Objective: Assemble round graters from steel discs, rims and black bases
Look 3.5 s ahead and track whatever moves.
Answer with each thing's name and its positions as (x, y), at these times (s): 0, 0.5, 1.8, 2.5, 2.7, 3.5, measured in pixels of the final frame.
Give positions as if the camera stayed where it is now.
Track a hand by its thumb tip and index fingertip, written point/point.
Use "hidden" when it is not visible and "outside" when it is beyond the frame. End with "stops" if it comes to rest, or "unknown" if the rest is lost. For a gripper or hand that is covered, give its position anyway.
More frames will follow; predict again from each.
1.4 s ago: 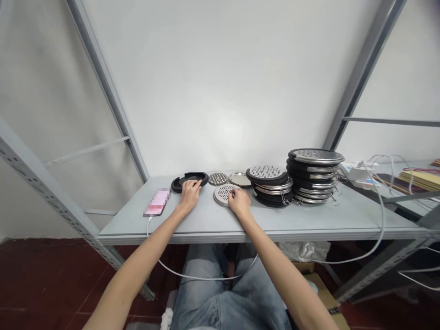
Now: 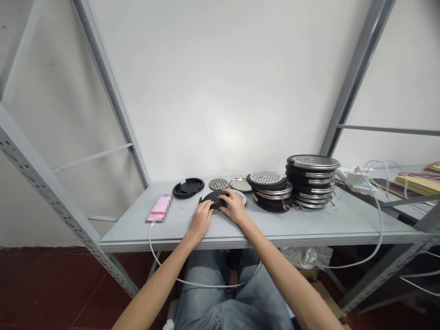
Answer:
black round plastic base: (214, 199) (210, 200) (205, 203) (203, 205) (203, 205) (210, 208)
perforated steel grater disc with rim: (235, 197) (235, 197) (232, 199) (229, 197) (229, 197) (220, 201)
left hand: (211, 210)/(216, 203) (199, 208)/(205, 201) (194, 208)/(201, 200) (191, 208)/(199, 201) (193, 206)/(200, 201) (218, 218)/(213, 201)
right hand: (221, 206)/(218, 197) (218, 207)/(217, 204) (240, 194)/(241, 188) (241, 192)/(243, 186) (240, 192)/(243, 186) (229, 198)/(228, 192)

